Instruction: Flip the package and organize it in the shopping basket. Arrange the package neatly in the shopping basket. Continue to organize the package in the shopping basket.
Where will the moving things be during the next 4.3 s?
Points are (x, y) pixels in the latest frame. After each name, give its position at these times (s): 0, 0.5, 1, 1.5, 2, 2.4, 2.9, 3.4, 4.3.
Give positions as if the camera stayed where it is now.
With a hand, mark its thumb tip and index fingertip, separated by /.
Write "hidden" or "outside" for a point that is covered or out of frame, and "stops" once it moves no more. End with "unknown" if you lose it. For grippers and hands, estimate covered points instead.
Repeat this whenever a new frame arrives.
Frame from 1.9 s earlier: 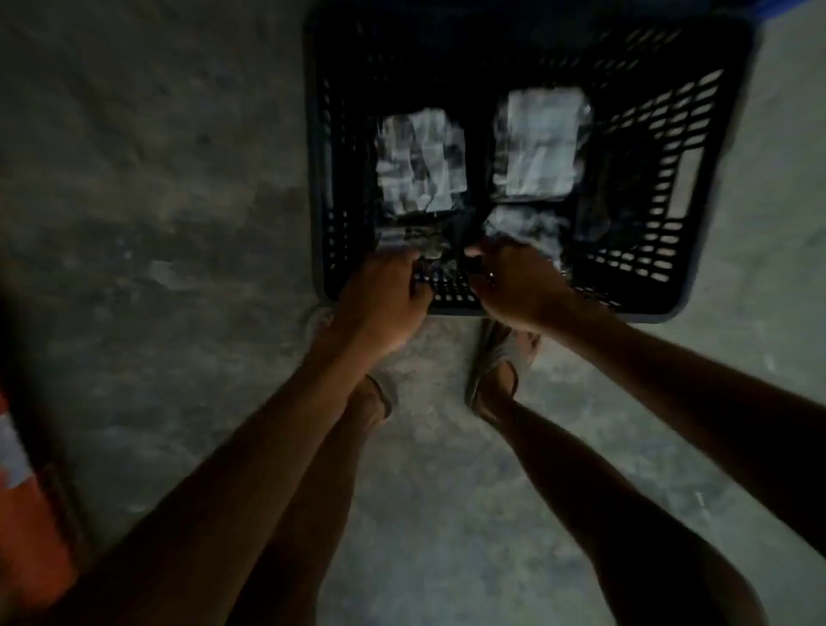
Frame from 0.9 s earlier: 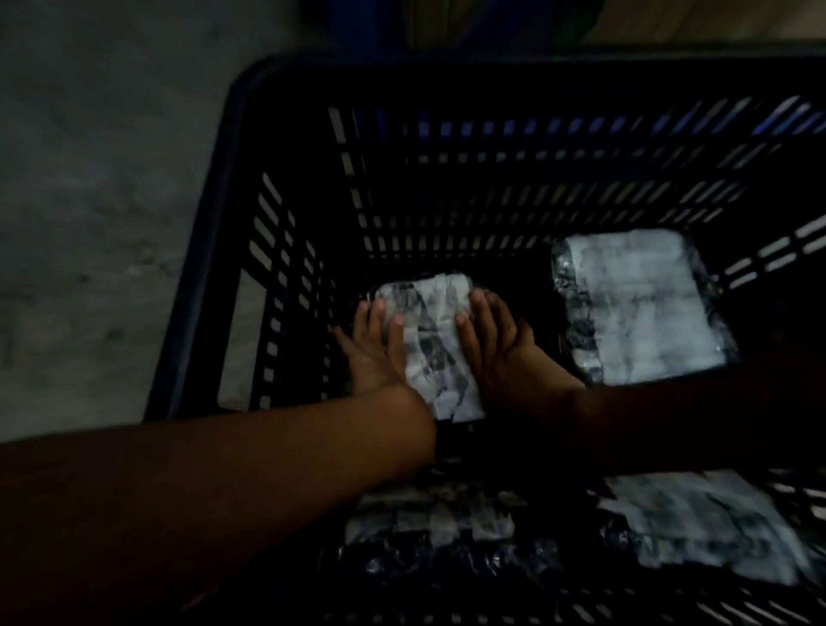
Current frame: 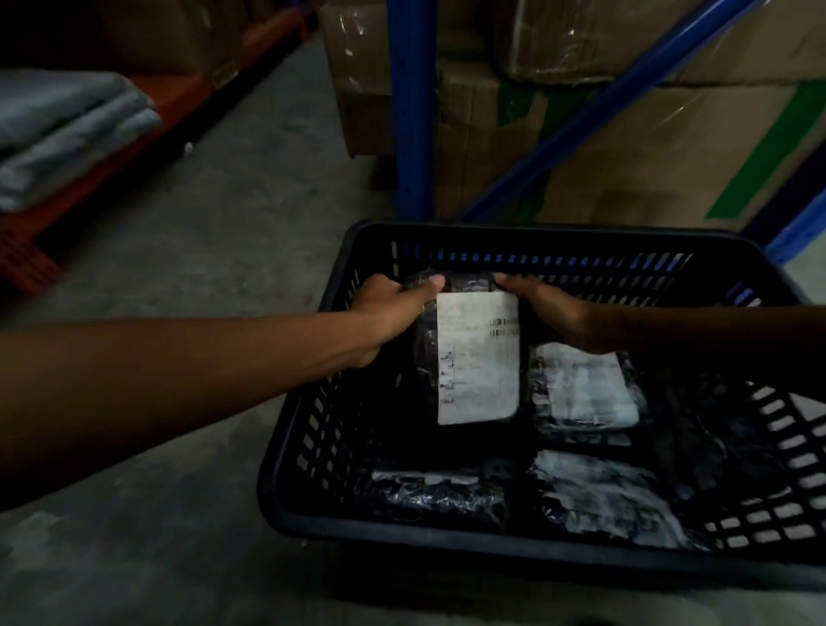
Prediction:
black plastic package with white label: (470, 354) (450, 384) (442, 389) (440, 392) (440, 392) (440, 392) (440, 392) (440, 392) hidden
black plastic package with QR shipping label: (436, 497) (436, 497) (436, 497) (436, 497) (446, 465) (479, 390) (444, 368) (439, 375) (440, 355)
glossy wrapped package with barcode label: (585, 385) (585, 385) (585, 385) (585, 385) (585, 385) (585, 385) (585, 385) (585, 385) (572, 360)
left hand: (443, 275)/(422, 306) (421, 341)/(407, 347) (412, 359)/(402, 361) (402, 430)/(398, 421) (443, 468)/(406, 472) (453, 372)/(425, 350) (402, 341)/(405, 342) (409, 358)/(387, 339) (561, 410)/(543, 335)
right hand: (493, 276)/(489, 301) (453, 369)/(460, 360) (447, 383)/(456, 391) (462, 439)/(458, 387) (474, 456)/(473, 455) (511, 319)/(505, 352) (461, 361)/(461, 353) (453, 366)/(459, 358) (610, 391)/(605, 344)

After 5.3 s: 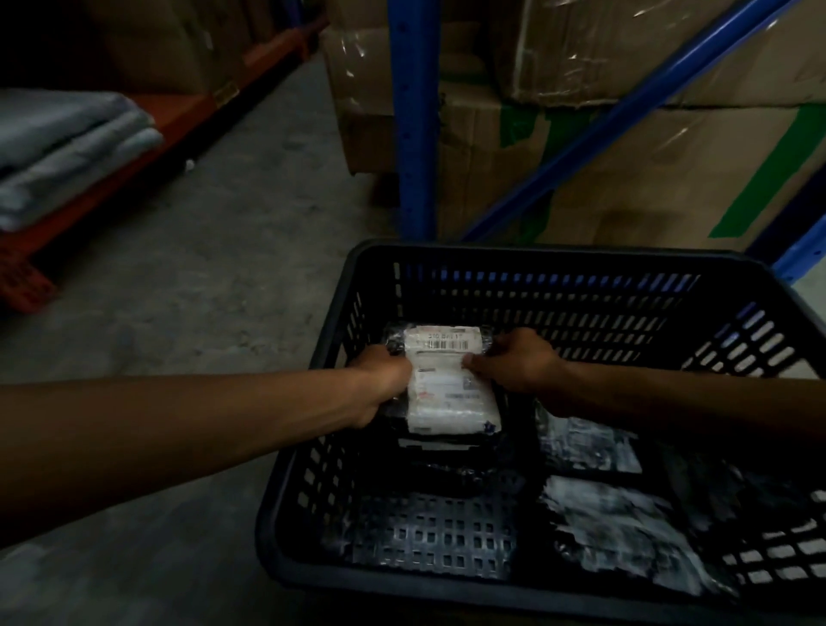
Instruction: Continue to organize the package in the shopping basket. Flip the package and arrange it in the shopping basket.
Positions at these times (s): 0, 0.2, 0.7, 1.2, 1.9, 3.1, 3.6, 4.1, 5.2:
small black package with white label: (587, 441) (587, 441) (587, 441) (581, 404) (617, 396) (568, 408) (592, 417) (592, 417) hidden
black wrapped package with barcode label: (622, 536) (622, 536) (622, 536) (622, 536) (622, 536) (622, 536) (622, 531) (628, 512) (579, 394)
left hand: (410, 368)/(408, 370) (411, 366)/(412, 367) (550, 386)/(543, 323) (551, 429)/(536, 382) (576, 380)/(562, 365) (548, 397)/(524, 382) (579, 509)/(544, 475) (579, 534)/(580, 485) (576, 401)/(540, 362)
right hand: (460, 358)/(478, 361) (464, 359)/(482, 368) (584, 389)/(584, 369) (598, 431)/(609, 382) (644, 402)/(615, 368) (560, 394)/(583, 367) (643, 496)/(641, 476) (722, 584)/(683, 535) (590, 380)/(599, 375)

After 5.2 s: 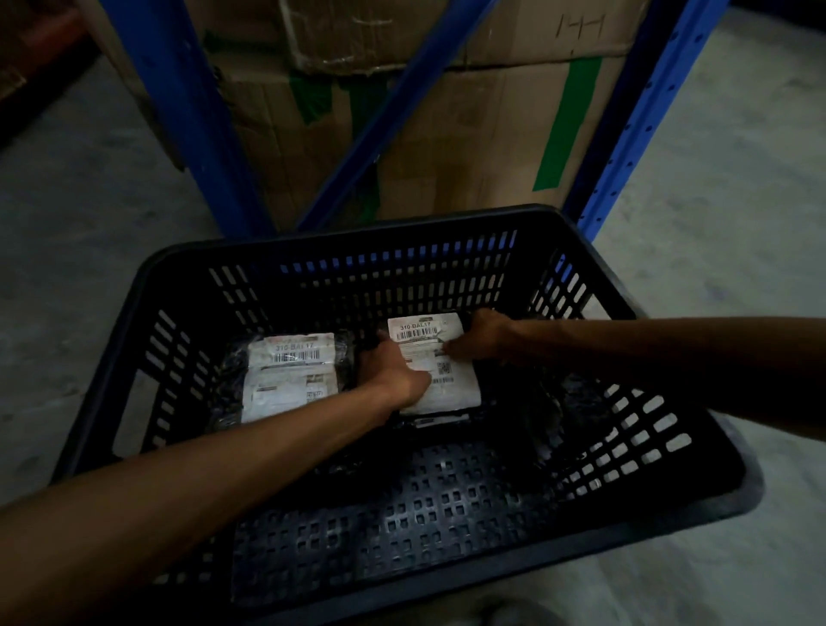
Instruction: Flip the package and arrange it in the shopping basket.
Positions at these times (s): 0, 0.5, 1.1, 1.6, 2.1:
matte black package with large white label: (558, 407) (550, 401) (549, 417) (440, 333) (434, 346)
left hand: (428, 372)/(396, 340) (528, 466)/(513, 440) (553, 451)/(535, 454) (401, 307)/(410, 300) (407, 348)/(404, 337)
right hand: (441, 347)/(454, 340) (545, 387)/(508, 354) (555, 400)/(537, 376) (457, 268)/(460, 296) (426, 319)/(433, 324)

